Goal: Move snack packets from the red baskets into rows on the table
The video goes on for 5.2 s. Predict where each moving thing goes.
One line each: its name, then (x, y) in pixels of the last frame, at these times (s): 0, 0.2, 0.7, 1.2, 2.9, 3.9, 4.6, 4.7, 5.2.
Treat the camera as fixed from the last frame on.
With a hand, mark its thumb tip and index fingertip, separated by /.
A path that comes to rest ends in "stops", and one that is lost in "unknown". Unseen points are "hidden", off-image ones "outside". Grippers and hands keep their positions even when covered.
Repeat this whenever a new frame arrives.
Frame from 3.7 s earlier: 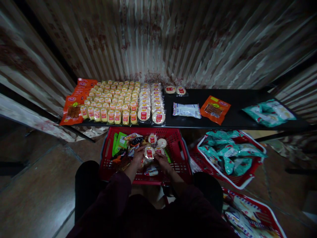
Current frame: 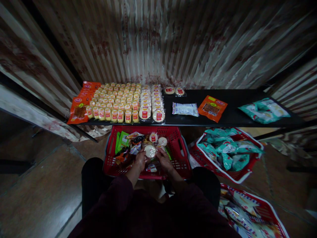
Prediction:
round white cake packet with red label: (150, 152) (150, 152) (150, 152) (149, 151) (151, 147) (149, 120) (147, 116) stops
left hand: (148, 152)/(147, 148) (148, 152)/(147, 148) (147, 154)/(147, 149) (147, 151)/(146, 149) (148, 151)/(147, 147) (143, 128)/(143, 120) (145, 126)/(146, 116) stops
right hand: (155, 152)/(155, 147) (155, 152)/(155, 148) (155, 152)/(155, 149) (154, 153)/(152, 150) (155, 149)/(153, 147) (153, 125)/(156, 121) (151, 121)/(153, 117) stops

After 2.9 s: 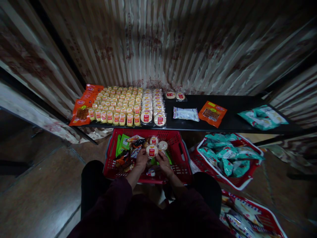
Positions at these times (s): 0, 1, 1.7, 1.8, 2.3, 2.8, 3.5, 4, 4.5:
round white cake packet with red label: (152, 151) (150, 124) (149, 119) stops
left hand: (149, 154)/(148, 151) (145, 132)/(145, 124) (147, 130)/(148, 120) (147, 130)/(148, 120) (146, 130)/(146, 121) (147, 130)/(150, 122) stops
right hand: (156, 153)/(154, 151) (155, 129)/(157, 125) (152, 125)/(154, 120) (152, 125)/(153, 120) (152, 125)/(153, 119) (152, 125)/(152, 120) (157, 122)/(158, 114) stops

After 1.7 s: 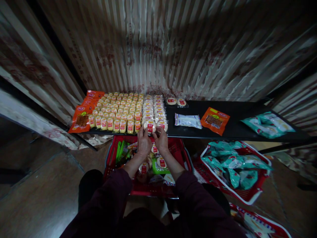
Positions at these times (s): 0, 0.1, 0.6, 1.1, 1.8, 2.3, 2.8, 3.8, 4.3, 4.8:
left hand: (148, 138)/(149, 127) (148, 138)/(149, 127) (147, 138)/(147, 128) (148, 138)/(152, 129) (148, 138)/(152, 129) (150, 138)/(152, 129) (150, 138)/(152, 128) (151, 140)/(153, 129) stops
right hand: (153, 132)/(155, 128) (153, 132)/(155, 127) (153, 132)/(154, 126) (153, 133)/(153, 127) (158, 129)/(159, 121) (158, 128)/(159, 120) (158, 128)/(159, 119) (160, 130)/(161, 122) (158, 135)/(158, 128) (155, 135)/(153, 128)

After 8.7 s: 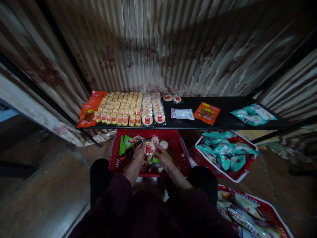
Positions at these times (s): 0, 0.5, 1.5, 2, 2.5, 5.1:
left hand: (146, 141)/(146, 144) (147, 144)/(147, 144) (152, 149)/(152, 145) (150, 147)/(149, 145) (147, 148)/(147, 146) (151, 156)/(151, 153)
right hand: (153, 151)/(153, 144) (155, 149)/(156, 146) (155, 147)/(156, 143) (151, 154)/(148, 147) (155, 150)/(155, 147) (156, 152)/(154, 154)

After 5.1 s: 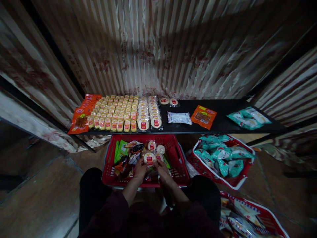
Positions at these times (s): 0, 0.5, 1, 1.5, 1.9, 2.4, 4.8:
round white cake packet with red label: (150, 159) (147, 164) (146, 166) (144, 170) (142, 177) (143, 174) (144, 171)
left hand: (148, 163)/(147, 159) (147, 169)/(146, 167) (144, 171)/(145, 167) (144, 175)/(143, 174) (142, 180)/(142, 180) (140, 178)/(140, 174) (140, 176)/(138, 170)
right hand: (153, 160)/(151, 161) (149, 167)/(150, 169) (149, 167)/(151, 170) (147, 171)/(149, 174) (146, 179)/(145, 182) (147, 179)/(148, 180) unknown

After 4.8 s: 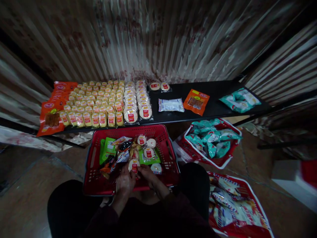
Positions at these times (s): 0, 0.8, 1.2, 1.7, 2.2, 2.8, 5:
round white cake packet with red label: (134, 166) (134, 167) (134, 167) (134, 167) (133, 167) (134, 166) (152, 131)

